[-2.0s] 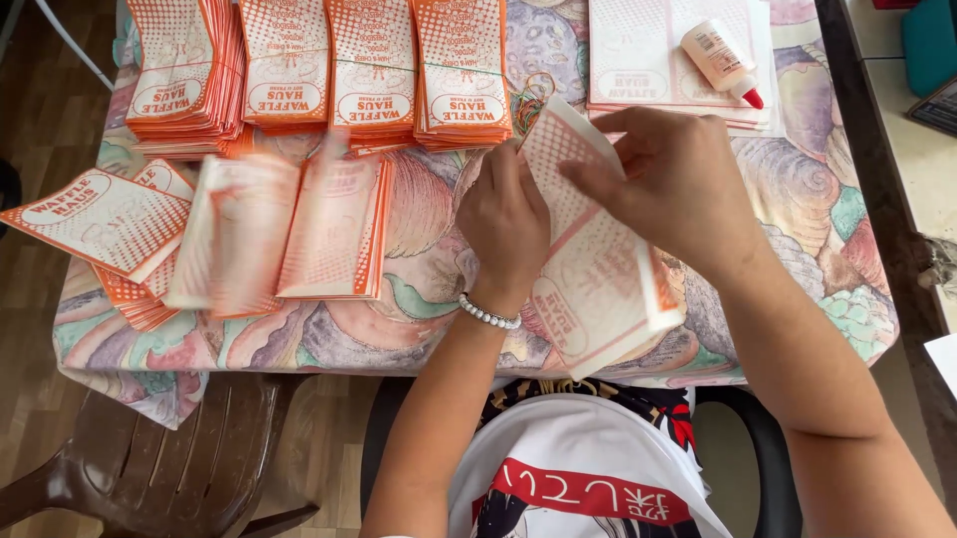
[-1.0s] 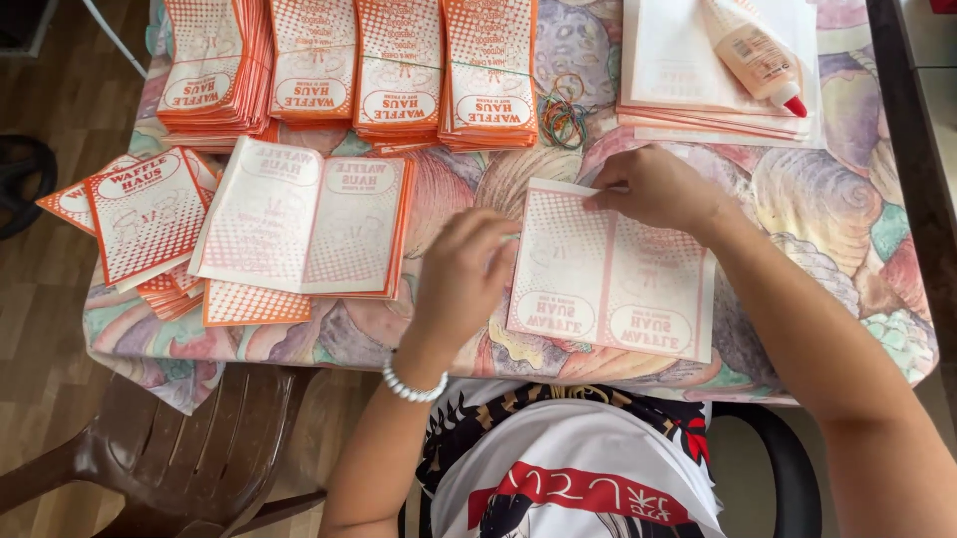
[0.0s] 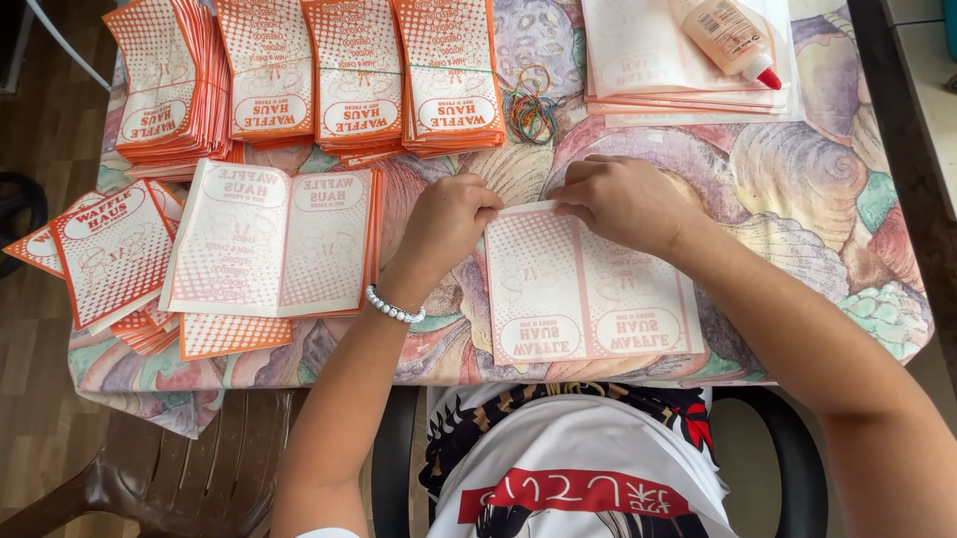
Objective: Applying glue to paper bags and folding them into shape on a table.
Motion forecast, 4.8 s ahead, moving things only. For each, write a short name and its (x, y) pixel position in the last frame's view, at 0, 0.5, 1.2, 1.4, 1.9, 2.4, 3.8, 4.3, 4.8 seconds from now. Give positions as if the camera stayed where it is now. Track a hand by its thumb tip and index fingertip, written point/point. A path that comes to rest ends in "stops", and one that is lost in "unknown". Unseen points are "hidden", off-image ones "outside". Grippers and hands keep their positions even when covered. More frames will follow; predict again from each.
stack of unfolded white printed paper bag sheets: (588, 278) (587, 279) (582, 280) (584, 280) (584, 279) (568, 167) (587, 225) (593, 274) (591, 283)
left hand: (491, 211)/(500, 209) (491, 211)/(501, 207) (497, 220)/(508, 208) (492, 220)/(512, 218) (496, 213)/(510, 235) (444, 137)/(457, 162) (478, 203)/(486, 226) (488, 239)/(506, 257) (490, 247)/(504, 263)
right hand: (557, 211)/(556, 206) (568, 207)/(579, 207) (588, 194)/(581, 193) (589, 193)/(584, 190) (580, 199)/(578, 184) (642, 121)/(668, 71) (627, 181)/(660, 90) (566, 193)/(556, 182) (552, 211)/(548, 199)

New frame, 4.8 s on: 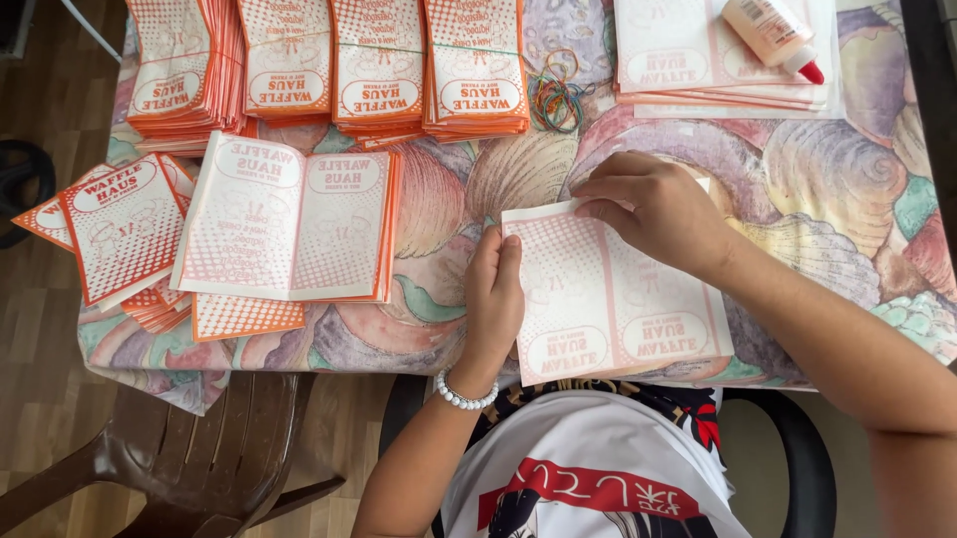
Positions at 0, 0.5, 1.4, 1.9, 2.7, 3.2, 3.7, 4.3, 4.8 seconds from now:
stack of unfolded white printed paper bag sheets: (613, 281) (580, 200) (562, 168) (590, 205) (611, 274) (608, 201) (594, 160) (613, 205) (606, 272)
left hand: (509, 239)/(523, 256) (454, 171)/(461, 202) (455, 182)/(444, 167) (476, 194)/(480, 193) (514, 238)/(519, 246) (523, 179)/(518, 187) (515, 160)/(503, 157) (532, 193)/(528, 177) (538, 244)/(532, 228)
right hand: (576, 204)/(572, 192) (646, 162)/(718, 36) (627, 146)/(694, 54) (653, 177)/(733, 52) (569, 197)/(569, 183) (649, 173)/(834, 22) (637, 169)/(673, 111) (673, 186)/(720, 73) (599, 186)/(594, 169)

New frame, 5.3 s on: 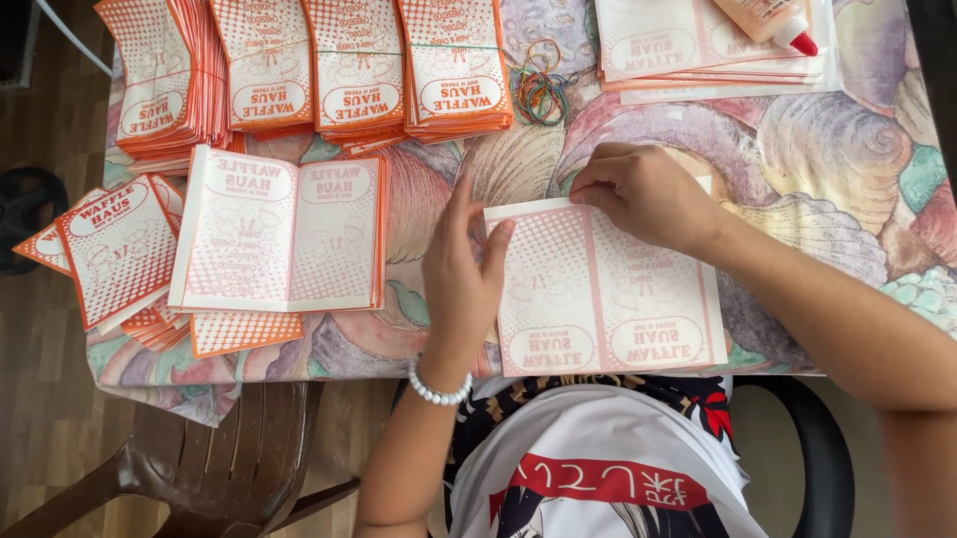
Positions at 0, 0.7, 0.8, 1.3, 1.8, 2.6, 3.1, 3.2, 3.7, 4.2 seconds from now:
left hand: (507, 215)/(466, 170) (500, 221)/(510, 224) (501, 222)/(507, 225) (513, 229)/(524, 232) (513, 227)/(516, 235) (500, 233)/(500, 244) (518, 250)/(543, 208) (526, 257)/(542, 210) (534, 259)/(552, 205) (539, 255)/(568, 202)
right hand: (574, 191)/(574, 189) (585, 204)/(591, 205) (588, 205)/(599, 207) (585, 214)/(599, 223) (582, 216)/(571, 220) (586, 216)/(552, 222) (580, 216)/(558, 222) (579, 209)/(561, 220) (615, 203)/(628, 212) (631, 207)/(634, 210)

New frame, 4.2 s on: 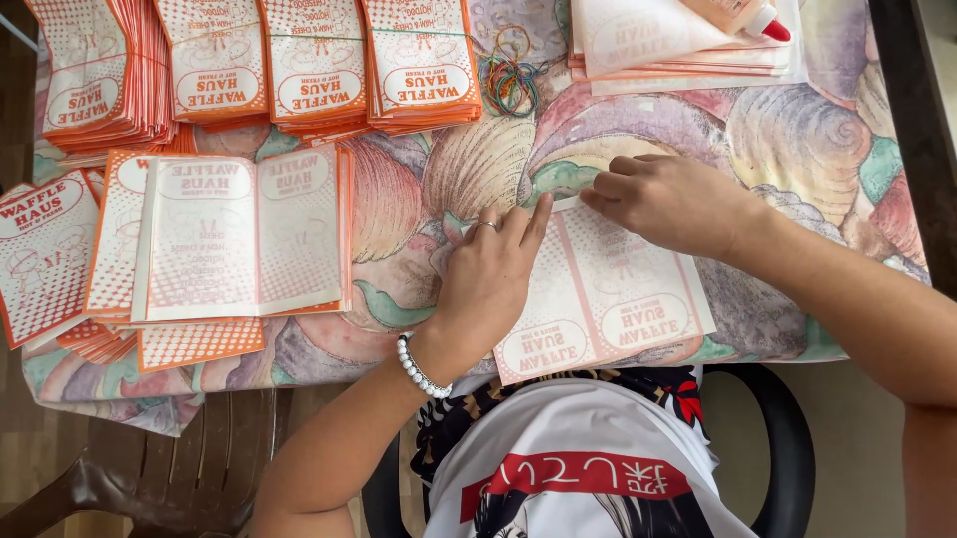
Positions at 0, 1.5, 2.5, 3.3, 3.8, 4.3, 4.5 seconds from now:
stack of unfolded white printed paper bag sheets: (583, 281) (585, 276) (587, 279) (596, 277) (607, 290) (583, 303) (577, 296)
left hand: (514, 252)/(542, 197) (551, 254)/(570, 198) (577, 238)/(589, 204) (594, 185)/(595, 172) (587, 197)/(586, 197) (507, 272)/(493, 230) (508, 271)/(493, 228)
right hand: (606, 201)/(610, 204) (632, 193)/(645, 203) (670, 186)/(664, 186) (690, 184)/(658, 181) (643, 170)/(639, 134) (490, 209)/(488, 201) (501, 212)/(497, 190)

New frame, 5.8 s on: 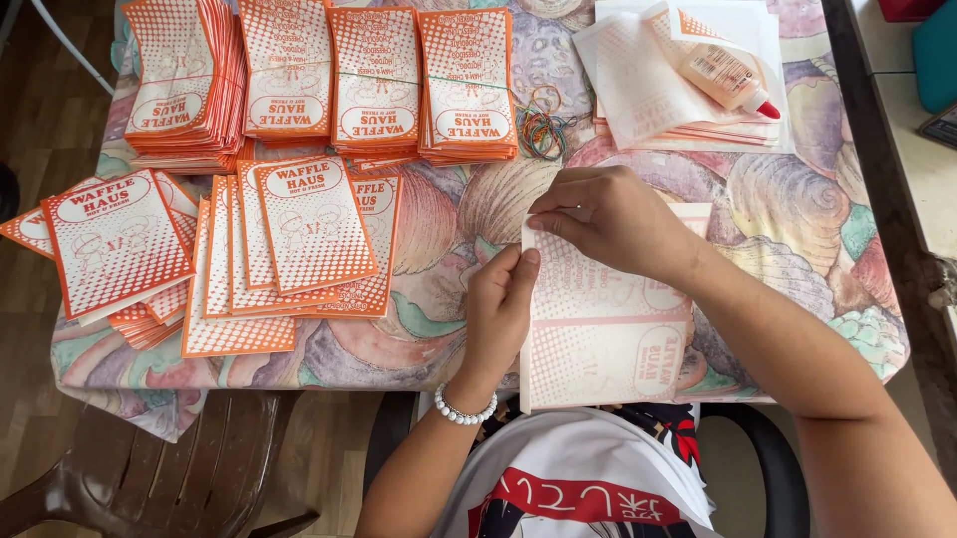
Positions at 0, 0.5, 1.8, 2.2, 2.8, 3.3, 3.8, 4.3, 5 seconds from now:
stack of unfolded white printed paper bag sheets: (607, 317) (586, 314) stops
left hand: (528, 253)/(539, 287) (514, 275)/(502, 239) (510, 273)/(504, 235) (493, 254)/(510, 237) (493, 254)/(513, 227) (515, 222)/(521, 224) (515, 221)/(525, 218) (503, 249)/(519, 235) (497, 265)/(518, 230)
right hand: (534, 219)/(531, 216) (516, 231)/(508, 222) (538, 241)/(542, 242) (540, 244)/(541, 240) (539, 241)/(548, 244) (550, 222)/(545, 230) (549, 228)/(551, 232) stops

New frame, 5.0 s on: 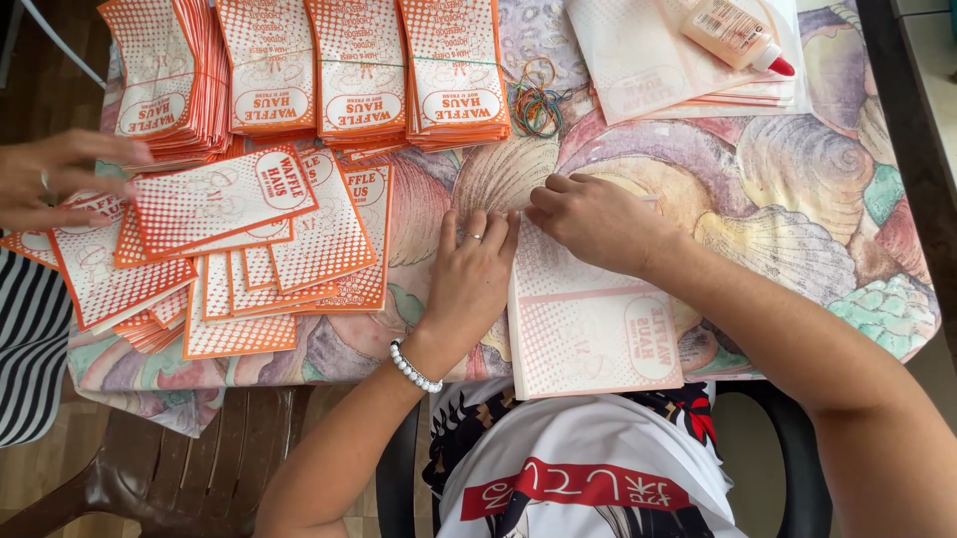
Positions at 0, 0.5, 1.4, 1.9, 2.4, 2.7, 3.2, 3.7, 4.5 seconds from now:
left hand: (493, 254)/(514, 217) (504, 246)/(527, 213) (524, 250)/(548, 206) (530, 244)/(559, 206) (534, 246)/(563, 206) (550, 239)/(577, 204) (560, 238)/(585, 197) (564, 245)/(588, 198) (565, 246)/(590, 206)
right hand: (547, 218)/(544, 217) (585, 211)/(583, 216) (608, 212)/(608, 216) (608, 215)/(603, 214) (655, 223)/(634, 207) (644, 217)/(631, 199) (638, 212)/(636, 212) (638, 226)/(640, 213) (634, 219)/(631, 214)

